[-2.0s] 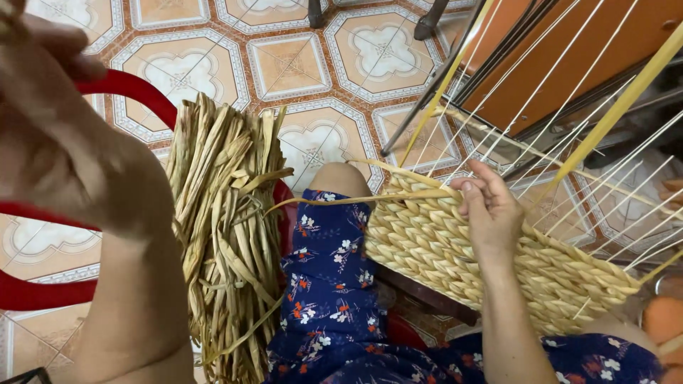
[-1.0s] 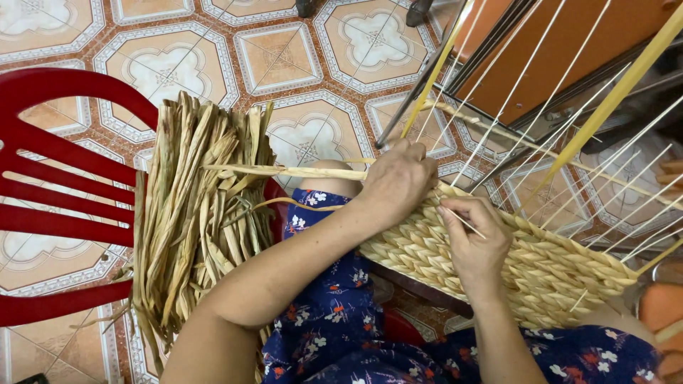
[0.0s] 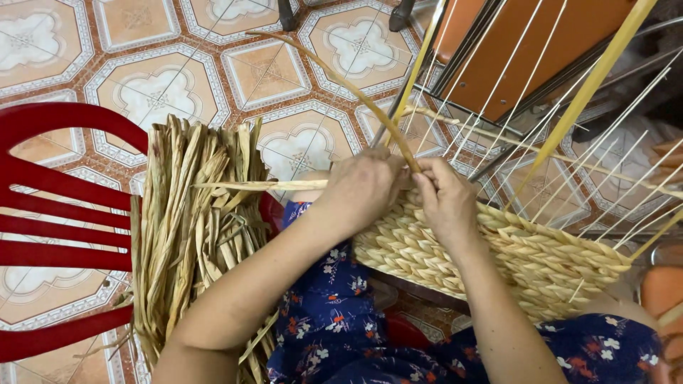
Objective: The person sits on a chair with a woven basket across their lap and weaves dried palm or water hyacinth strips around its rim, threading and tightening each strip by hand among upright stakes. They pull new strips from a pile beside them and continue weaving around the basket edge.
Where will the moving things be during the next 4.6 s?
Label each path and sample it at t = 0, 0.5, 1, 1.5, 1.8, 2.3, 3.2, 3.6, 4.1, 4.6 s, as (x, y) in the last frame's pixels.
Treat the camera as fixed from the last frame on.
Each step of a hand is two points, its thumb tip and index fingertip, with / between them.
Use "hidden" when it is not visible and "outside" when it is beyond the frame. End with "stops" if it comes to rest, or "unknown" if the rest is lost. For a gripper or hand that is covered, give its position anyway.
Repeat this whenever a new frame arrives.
short tan dried strip: (347, 85) (309, 126) (331, 167) (353, 146) (326, 142) (335, 173) (311, 180) (365, 184) (357, 176) (349, 167)
long pale dried strip: (299, 185) (298, 194) (293, 193) (291, 200) (294, 204) (292, 201) (345, 55) (274, 160) (283, 158) (338, 165)
left hand: (405, 175)/(393, 170) (390, 172)/(377, 160) (390, 190)/(386, 171) (401, 189)/(400, 179) (408, 191)/(408, 181) (386, 191)/(394, 177) (402, 140)/(393, 148) (367, 131)/(375, 107) (386, 191)/(361, 171) (350, 174)/(340, 164)
right hand: (417, 172)/(414, 174) (411, 179)/(403, 173) (418, 173)/(419, 158) (422, 172)/(422, 163) (422, 172)/(421, 161) (418, 178)/(407, 162) (411, 167)/(410, 162) (396, 171)/(386, 166) (402, 164)/(404, 155) (374, 181)/(372, 172)

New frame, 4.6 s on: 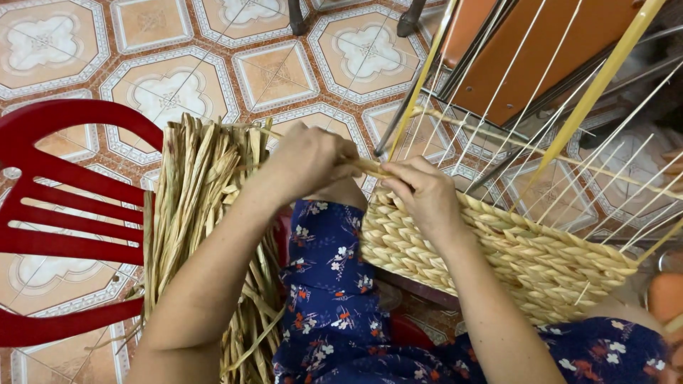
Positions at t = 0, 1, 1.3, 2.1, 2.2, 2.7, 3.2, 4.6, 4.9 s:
short tan dried strip: (357, 165) (406, 110) (396, 139) (340, 143) (331, 137) (325, 124) (332, 135) (369, 171) (432, 245)
long pale dried strip: (347, 163) (316, 145) (307, 137) (322, 143) (323, 144) (332, 135) (321, 113) (469, 295) (375, 300)
left hand: (358, 172)/(349, 162) (392, 144)/(398, 148) (375, 140)/(380, 133) (384, 197)/(381, 196) (381, 187)/(373, 182) (378, 157)/(381, 159) (392, 156)/(401, 150) (396, 157)/(389, 153) (392, 178)/(406, 152)
right hand: (382, 181)/(380, 171) (395, 158)/(395, 165) (440, 157)/(429, 151) (382, 158)/(386, 156) (383, 150)/(385, 149) (375, 144)/(374, 130) (422, 144)/(416, 134) (423, 258)/(423, 261) (391, 287)/(379, 283)

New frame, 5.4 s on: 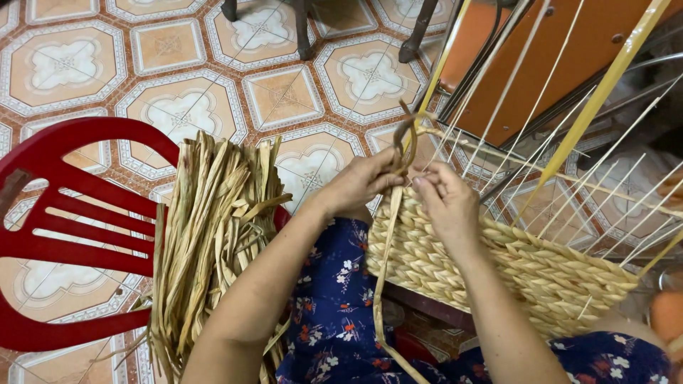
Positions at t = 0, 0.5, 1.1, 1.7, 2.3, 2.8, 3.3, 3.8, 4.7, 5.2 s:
short tan dried strip: (403, 133) (457, 195) (471, 209) (461, 229) (451, 249) (464, 239) (443, 212) (490, 153) (464, 206) (461, 210)
long pale dried strip: (379, 299) (392, 298) (392, 299) (532, 160) (534, 208) (483, 223) (457, 207) (446, 201) (453, 221) (448, 221)
left hand: (403, 181)/(397, 176) (415, 190)/(411, 190) (413, 169)/(413, 169) (420, 179)/(410, 177) (424, 174)/(431, 163) (425, 174)/(422, 183) (425, 175)/(424, 176) (435, 182)/(425, 176) (445, 188)/(453, 189) (440, 173)/(438, 169)
right hand: (420, 181)/(418, 173) (440, 207)/(458, 186) (387, 239)/(405, 238) (473, 186)/(459, 183) (462, 195)/(440, 181) (478, 226)/(486, 232) (443, 234)/(444, 228) (453, 204)/(451, 196) (465, 211)/(477, 216) (454, 248)/(461, 232)

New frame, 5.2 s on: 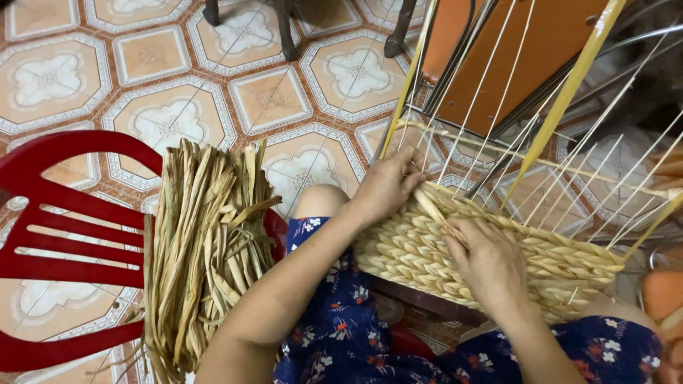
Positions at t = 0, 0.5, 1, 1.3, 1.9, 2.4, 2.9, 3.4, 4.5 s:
short tan dried strip: (449, 204) (446, 208) (455, 230) (452, 229) (453, 219) (486, 169) hidden hidden hidden
long pale dried strip: (438, 215) (547, 162) (551, 188) (473, 210) (458, 201) (459, 206) (460, 211) (462, 216) (470, 223)
left hand: (425, 168)/(423, 165) (436, 177)/(424, 166) (441, 179)/(435, 180) (449, 195)/(446, 181) (446, 175)/(449, 152) (450, 185)/(437, 183) (459, 188)/(466, 175) (450, 184)/(460, 175) (381, 167)/(387, 149)
right hand: (445, 243)/(451, 226) (460, 205)/(454, 198) (494, 195)/(481, 193) (485, 221)/(496, 199) (441, 229)/(458, 215) (490, 208)/(491, 204) (466, 208)/(464, 204) (474, 214)/(482, 214) (485, 220)/(490, 214)

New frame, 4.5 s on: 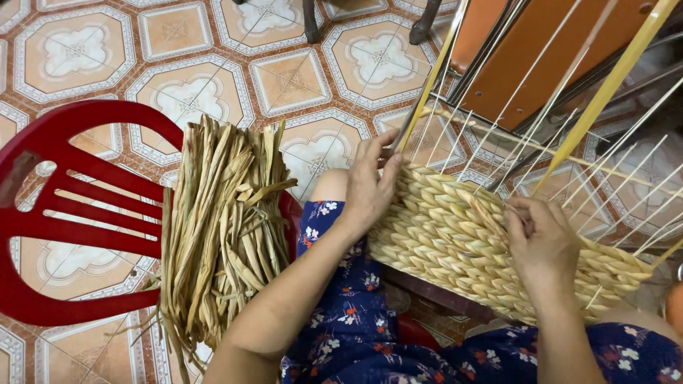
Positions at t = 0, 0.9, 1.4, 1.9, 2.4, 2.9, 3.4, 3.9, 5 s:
woven basket with upright stakes: (499, 251) hidden hidden (562, 225) (507, 240) stops
long pale dried strip: (489, 219) (533, 253) (533, 253) (533, 253) (525, 260) (517, 265) (506, 269) (482, 214) (562, 228)
long slender dried strip: hidden hidden hidden hidden (370, 214) (496, 193) (603, 264) (504, 198) (639, 271)
left hand: (404, 156)/(411, 137) (221, 159)/(223, 155) (218, 164)/(213, 164) (231, 153)/(228, 159) (495, 204)/(493, 198) (481, 185)/(475, 177) (469, 196)/(464, 193) (480, 177)/(476, 170) (482, 178)/(479, 184)

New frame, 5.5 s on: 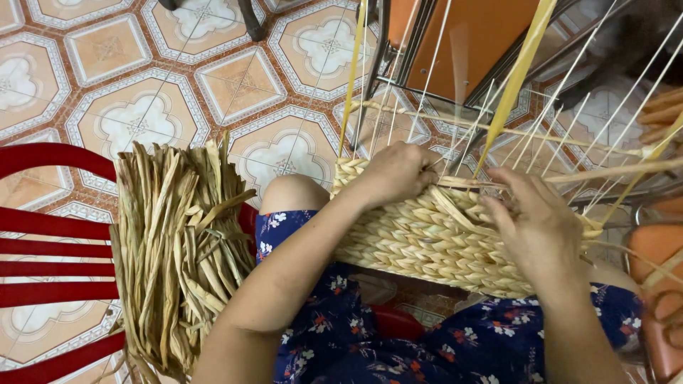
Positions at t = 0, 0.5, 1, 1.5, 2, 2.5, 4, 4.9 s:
long pale dried strip: (566, 178) (558, 235) (477, 195) (548, 248) (490, 263) (502, 259) (478, 126) (508, 204)
long slender dried strip: (486, 230) (460, 211) (594, 223) (580, 147) (479, 199) (612, 250) (621, 252) (611, 240)
left hand: (437, 176)/(430, 182) (437, 169)/(439, 156) (454, 182)/(444, 185) (444, 186)/(438, 186) (455, 184)/(460, 181) (444, 177)/(445, 167) (463, 182)/(463, 182) (438, 201)/(459, 180)
right hand: (481, 203)/(490, 178) (447, 226)/(469, 205) (476, 205)/(472, 187) (469, 180)/(467, 169) (494, 194)/(495, 178) (481, 209)/(491, 207) (493, 180)/(487, 172) (536, 210)/(540, 204)

